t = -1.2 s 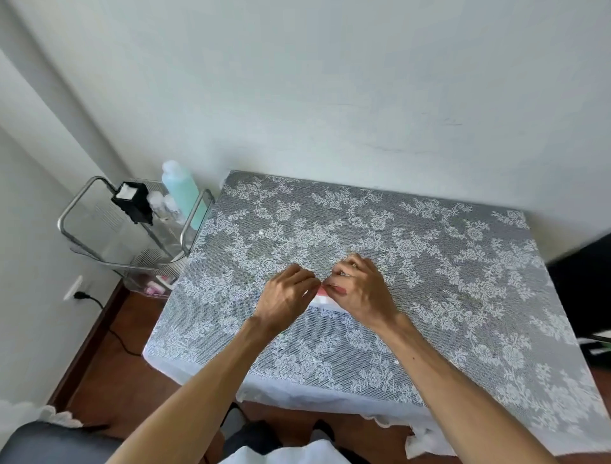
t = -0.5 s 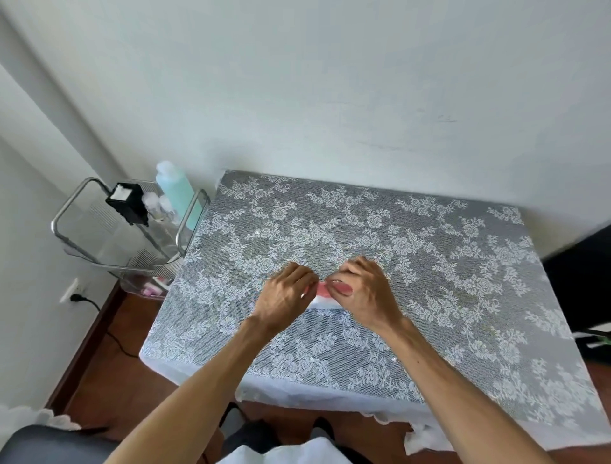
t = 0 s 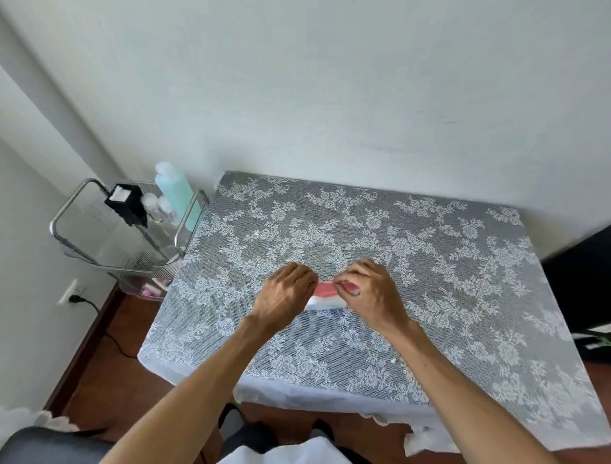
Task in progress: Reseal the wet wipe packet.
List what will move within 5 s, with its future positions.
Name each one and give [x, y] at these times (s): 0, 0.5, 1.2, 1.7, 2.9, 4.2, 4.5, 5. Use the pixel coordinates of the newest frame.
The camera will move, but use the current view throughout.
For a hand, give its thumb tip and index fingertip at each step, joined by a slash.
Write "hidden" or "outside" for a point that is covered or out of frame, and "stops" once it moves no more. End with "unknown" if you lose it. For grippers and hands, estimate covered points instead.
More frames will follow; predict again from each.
wet wipe packet with pink top: [322, 298] [326, 298] [338, 300] [341, 301] [331, 293] [327, 301] stops
left hand: [314, 285]/[315, 278] [323, 285]/[324, 277] [340, 282]/[339, 275] [342, 283]/[339, 279] [330, 284]/[310, 252] [324, 296]/[317, 276] [326, 300]/[318, 280] [331, 300]/[317, 272]
right hand: [338, 289]/[343, 279] [338, 287]/[343, 275] [349, 290]/[353, 278] [357, 292]/[361, 282] [359, 283]/[362, 274] [333, 290]/[333, 271] [333, 296]/[334, 281] [331, 302]/[338, 281]

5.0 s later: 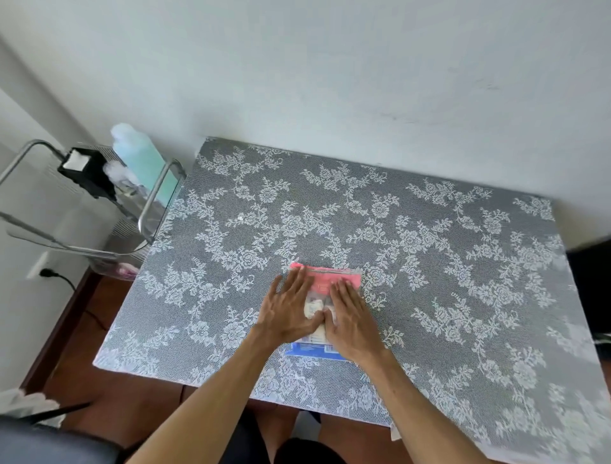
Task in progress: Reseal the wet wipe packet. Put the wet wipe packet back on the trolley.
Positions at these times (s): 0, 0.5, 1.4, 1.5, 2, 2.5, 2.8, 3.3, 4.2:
wet wipe packet with pink top: [323, 311] [322, 310] [328, 312] [327, 311] [320, 294] [244, 214] [149, 175] [40, 178] [135, 221]
left hand: [324, 308]/[310, 270] [318, 306]/[311, 278] [328, 338]/[305, 292] [326, 339]/[304, 297] [318, 330]/[297, 287] [246, 260]/[216, 212] [150, 220]/[119, 174] [37, 213]/[12, 174] [123, 238]/[122, 217]
right hand: [324, 308]/[335, 281] [324, 304]/[333, 279] [334, 326]/[349, 292] [330, 331]/[345, 296] [323, 314]/[339, 287] [247, 242]/[264, 205] [156, 202]/[167, 161] [51, 205]/[62, 169] [130, 234]/[148, 219]

